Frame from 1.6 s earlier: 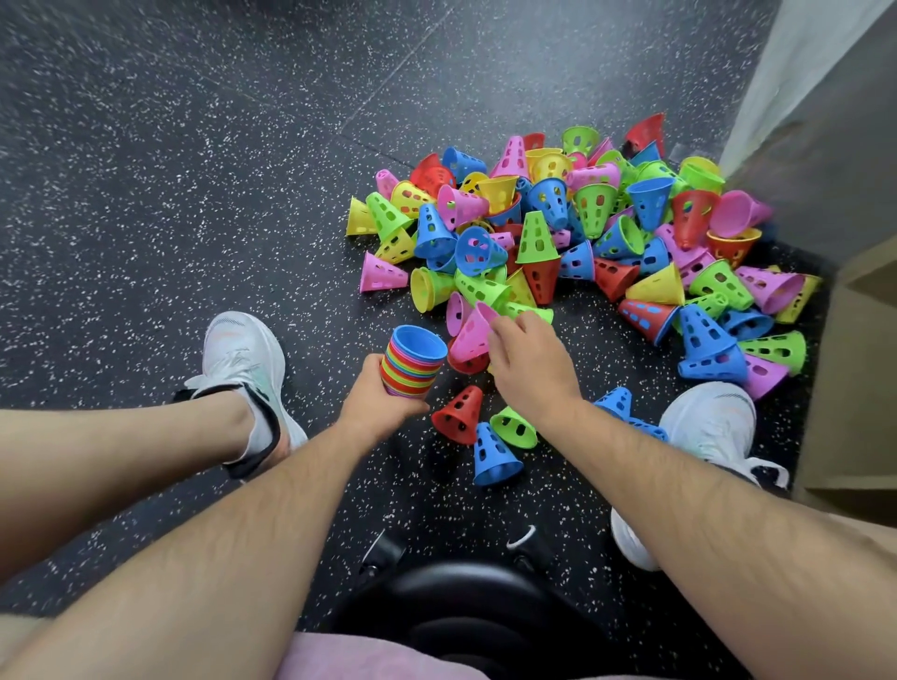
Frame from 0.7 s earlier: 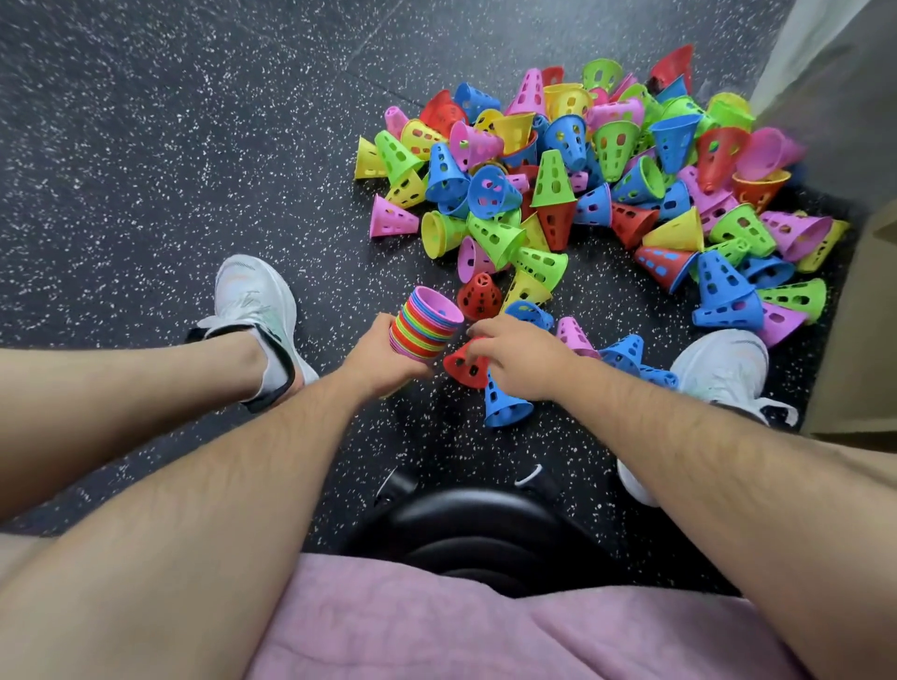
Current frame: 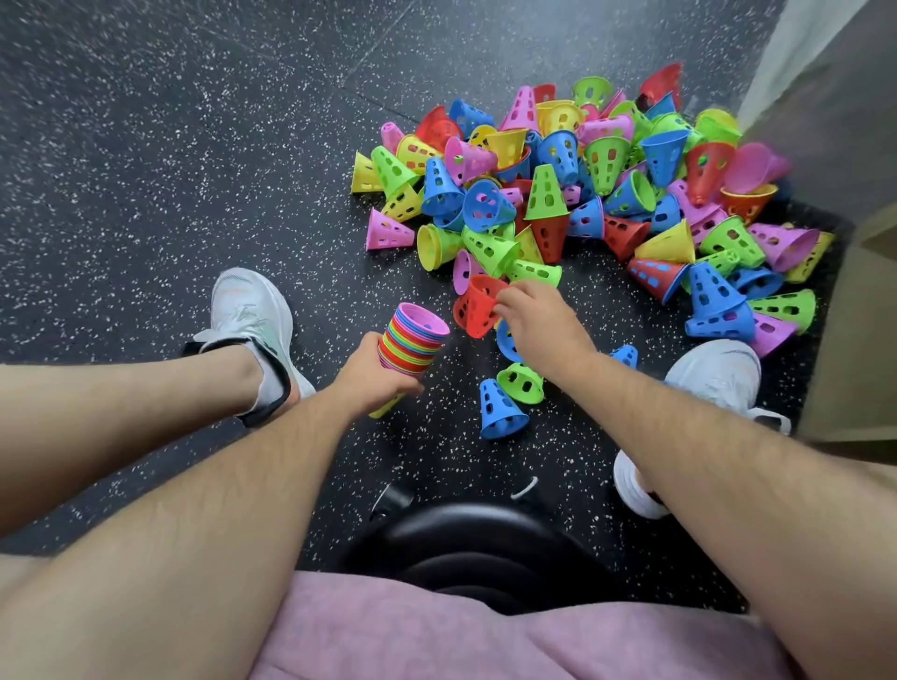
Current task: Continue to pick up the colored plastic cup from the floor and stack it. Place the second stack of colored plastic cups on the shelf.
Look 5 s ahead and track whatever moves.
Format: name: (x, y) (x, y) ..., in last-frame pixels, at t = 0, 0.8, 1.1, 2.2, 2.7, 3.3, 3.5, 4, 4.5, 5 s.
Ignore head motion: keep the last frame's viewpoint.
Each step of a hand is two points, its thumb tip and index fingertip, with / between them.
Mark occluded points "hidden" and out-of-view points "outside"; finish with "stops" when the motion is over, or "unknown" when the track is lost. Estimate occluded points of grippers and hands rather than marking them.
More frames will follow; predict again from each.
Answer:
stack of colored cups with yellow end: (412, 342) (453, 350) (448, 356) (467, 335) (466, 340) (460, 341) (464, 339) (470, 350) (478, 335) (574, 137)
red plastic cup: (482, 304) (469, 333) (465, 339) hidden hidden hidden hidden hidden hidden hidden
blue plastic cup: (499, 411) (499, 411) (498, 413) (479, 315) (475, 322) hidden hidden hidden hidden hidden
blue plastic cup: (507, 341) (507, 341) (507, 341) (518, 343) (524, 315) (497, 301) (481, 318) (489, 331) hidden hidden
green plastic cup: (521, 383) (521, 383) (521, 383) (521, 383) (521, 383) (521, 383) (521, 383) (518, 370) (522, 291) hidden
left hand: (423, 393)/(392, 351) (450, 400)/(429, 352) (443, 408)/(425, 359) (472, 387)/(445, 343) (473, 391)/(444, 348) (467, 392)/(440, 348) (469, 391)/(443, 348) (466, 401)/(447, 354) (485, 387)/(458, 349) (593, 203)/(558, 158)
right hand: (501, 306)/(501, 304) (510, 361)/(510, 352) (533, 443)/(521, 437) (510, 321)/(506, 310) (528, 339)/(541, 334) (513, 310)/(516, 314) (502, 340)/(503, 321) (538, 377)/(524, 365) (536, 301)/(535, 304) (617, 164)/(618, 48)

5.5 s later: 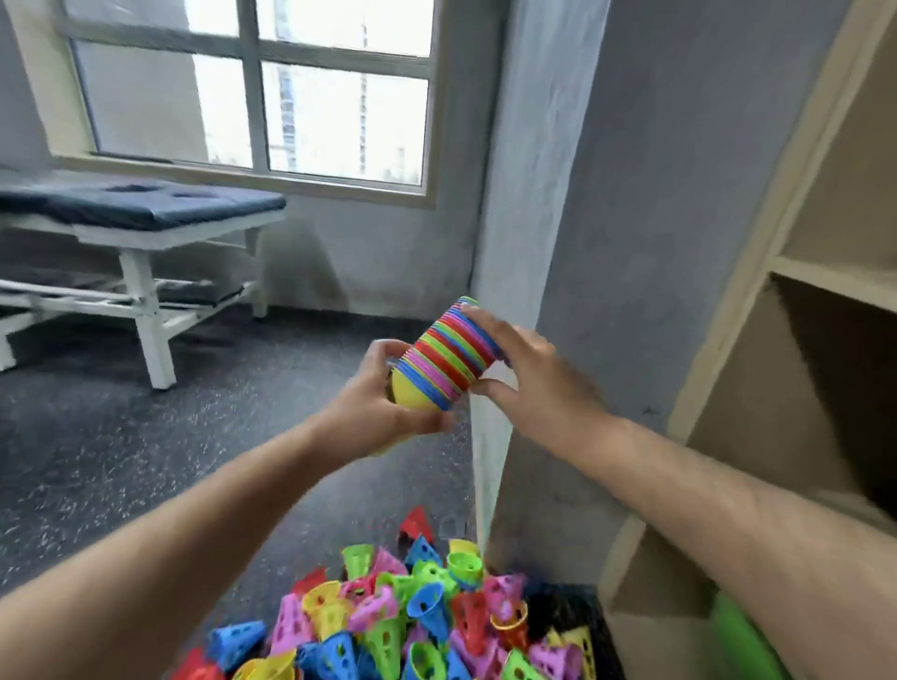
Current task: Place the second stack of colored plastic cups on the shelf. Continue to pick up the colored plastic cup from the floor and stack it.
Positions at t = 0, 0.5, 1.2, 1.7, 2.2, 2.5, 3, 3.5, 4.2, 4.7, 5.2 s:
stack of colored cups with yellow end: (443, 359) (681, 231) outside outside outside outside hidden hidden hidden hidden hidden
left hand: (445, 427)/(416, 364) (682, 255)/(675, 180) outside outside outside (581, 472)/(581, 435) outside outside outside outside outside
right hand: (477, 379)/(468, 305) (764, 262)/(820, 133) outside outside outside (611, 462)/(604, 431) outside outside outside outside outside

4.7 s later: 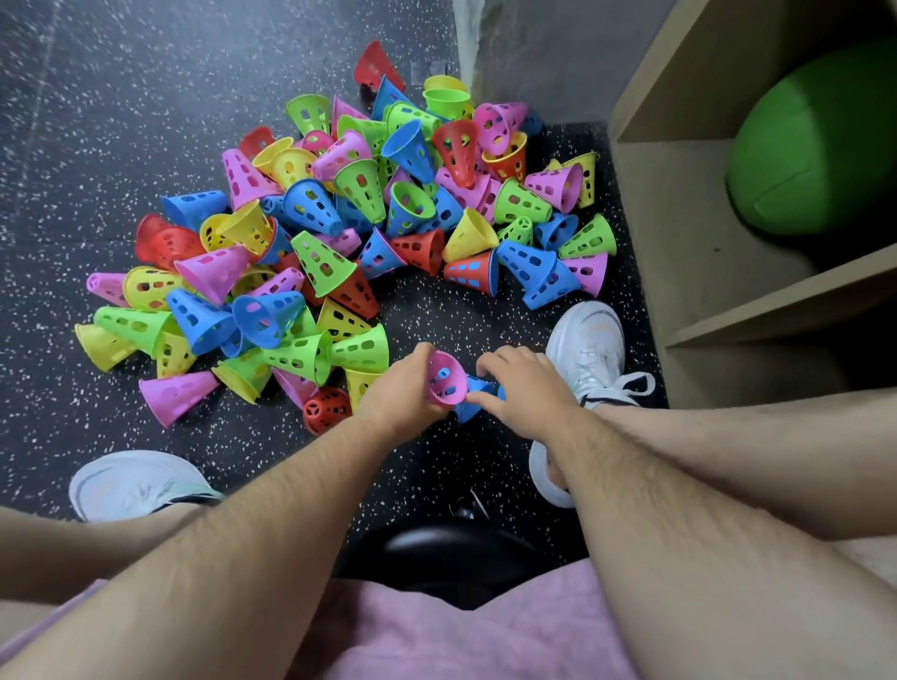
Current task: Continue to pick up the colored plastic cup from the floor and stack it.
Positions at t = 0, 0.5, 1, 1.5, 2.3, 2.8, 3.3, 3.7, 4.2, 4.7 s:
pink plastic cup: (444, 379) (441, 376) (437, 358) (438, 361) (434, 358) (426, 324) hidden hidden hidden hidden
blue plastic cup: (475, 397) (468, 377) (450, 328) (449, 352) (444, 350) (438, 314) hidden hidden hidden hidden
blue plastic cup: (517, 403) (517, 403) (517, 403) (517, 403) (492, 323) (472, 204) (361, 273) (200, 380) (154, 399) hidden
stack of colored cups with pink end: hidden hidden hidden hidden hidden hidden (384, 298) (262, 372) (264, 383) (253, 368)
green plastic cup: (303, 358) (303, 358) (303, 358) (303, 358) (303, 358) (303, 358) (303, 358) (306, 346) (310, 331) (263, 332)
green plastic cup: (362, 351) (362, 351) (362, 351) (362, 351) (362, 351) (362, 351) (357, 352) (353, 353) (393, 338) (432, 325)
left hand: (457, 398)/(434, 367) (454, 392)/(432, 364) (463, 370)/(432, 339) (479, 378)/(449, 331) (476, 376)/(443, 333) (470, 343)/(436, 292) (426, 311)/(379, 271) (314, 376)/(252, 347) (305, 389)/(252, 363) (293, 361)/(246, 339)
right hand: (467, 391)/(480, 376) (471, 350)/(486, 379) (475, 315)/(469, 319) (506, 360)/(497, 342) (488, 332)/(500, 294) (463, 250)/(495, 247) (414, 299)/(426, 276) (331, 354)/(347, 360) (317, 323)/(323, 333) (270, 337)/(272, 334)

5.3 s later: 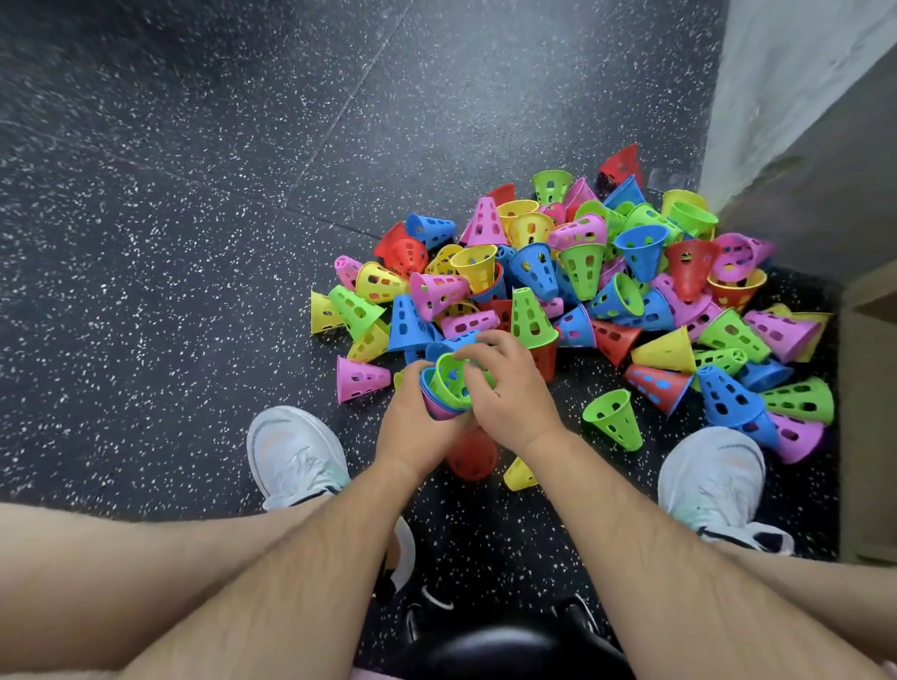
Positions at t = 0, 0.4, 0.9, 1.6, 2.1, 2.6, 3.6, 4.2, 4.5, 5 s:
stack of colored cups with pink end: (443, 393) (433, 398) (441, 387) (487, 391) (510, 433) (515, 413) (430, 431) (461, 439) (496, 422) (546, 397)
blue plastic cup: (457, 349) (453, 348) (500, 307) (489, 386) (511, 426) (512, 405) hidden hidden hidden hidden
yellow plastic cup: (520, 475) (520, 475) (520, 475) (520, 475) (539, 468) (550, 371) (434, 428) (468, 438) (506, 421) hidden
red plastic cup: (472, 456) (472, 456) (472, 456) (472, 456) hidden hidden (470, 456) (518, 467) (576, 405) (555, 387)
left hand: (485, 412)/(450, 375) (478, 420)/(441, 384) (474, 410)/(441, 374) (523, 416)/(489, 373) (541, 468)/(513, 413) (548, 442)/(514, 394) (459, 463)/(428, 417) (494, 472)/(460, 424) (529, 455)/(495, 406) (574, 427)/(552, 387)
right hand: (469, 365)/(454, 361) (450, 352)/(437, 351) (510, 341)/(521, 312) (523, 399)/(512, 375) (551, 455)/(549, 450) (574, 383)/(568, 373) (463, 466)/(461, 442) (516, 488)/(514, 452) (567, 408)/(586, 393) (568, 406)/(567, 390)

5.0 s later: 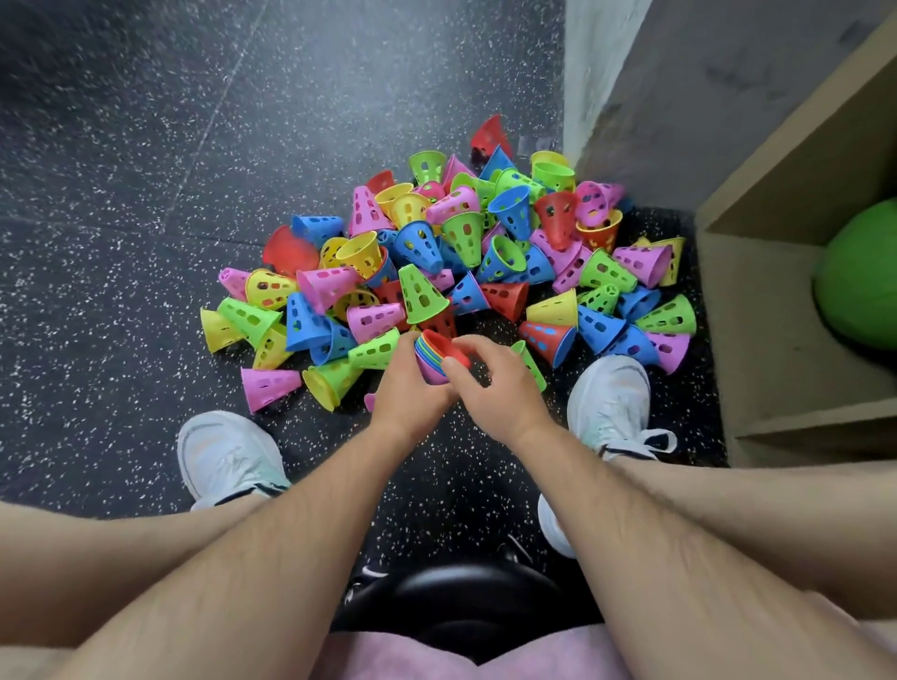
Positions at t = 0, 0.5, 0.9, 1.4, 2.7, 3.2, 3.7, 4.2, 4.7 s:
stack of colored cups with pink end: (436, 359) (467, 370) (459, 371) (415, 364) (328, 402) (348, 390) (358, 379) (349, 384) (362, 373)
green plastic cup: (528, 365) (508, 364) (501, 345) (419, 348) (339, 392) hidden hidden hidden hidden
red plastic cup: (444, 349) (471, 364) (463, 365) hidden hidden hidden hidden hidden hidden
pink plastic cup: (379, 399) (379, 399) (379, 399) hidden (385, 368) (341, 383) (358, 370) (350, 374) hidden
left hand: (465, 380)/(440, 349) (496, 396)/(464, 360) (489, 394)/(455, 360) (443, 386)/(420, 359) (362, 418)/(321, 391) (383, 402)/(348, 379) (391, 396)/(351, 366) (384, 402)/(342, 371) (396, 391)/(354, 361)
right hand: (450, 361)/(451, 348) (519, 380)/(502, 350) (512, 345)/(513, 333) (434, 365)/(420, 343) (408, 368)/(416, 364) (365, 381)/(359, 375) (391, 342)/(402, 338) (388, 341)/(388, 346) (410, 330)/(399, 318)

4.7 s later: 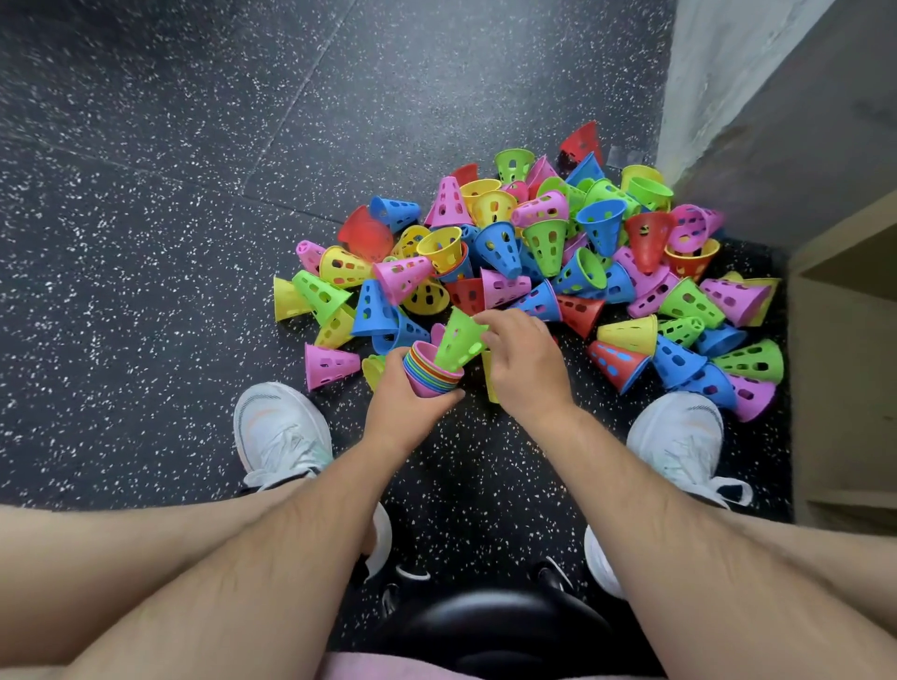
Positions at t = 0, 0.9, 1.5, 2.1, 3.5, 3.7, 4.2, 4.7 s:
stack of colored cups with pink end: (430, 370) (474, 389) (466, 382) (480, 369) (432, 386) (430, 387) (434, 378) (465, 361)
green plastic cup: (460, 339) (478, 382) (469, 373) hidden hidden hidden hidden hidden
yellow plastic cup: (492, 377) (507, 380) (514, 351) (487, 360) hidden hidden hidden hidden
red plastic cup: (520, 332) (520, 332) (520, 332) (538, 321) (437, 375) (436, 376) (439, 368) hidden
pink plastic cup: (453, 324) (453, 324) (453, 324) (453, 324) (451, 354) (452, 354) (483, 312) (475, 340)
left hand: (464, 395)/(424, 356) (501, 419)/(468, 377) (496, 410)/(462, 372) (509, 396)/(475, 356) (461, 411)/(424, 372) (459, 413)/(421, 371) (464, 403)/(423, 365) (498, 388)/(459, 355)
right hand: (491, 335)/(480, 320) (521, 370)/(517, 367) (542, 341)/(535, 335) (539, 354)/(530, 332) (474, 365)/(453, 353) (478, 381)/(454, 358) (495, 322)/(492, 320) (492, 345)/(487, 342)

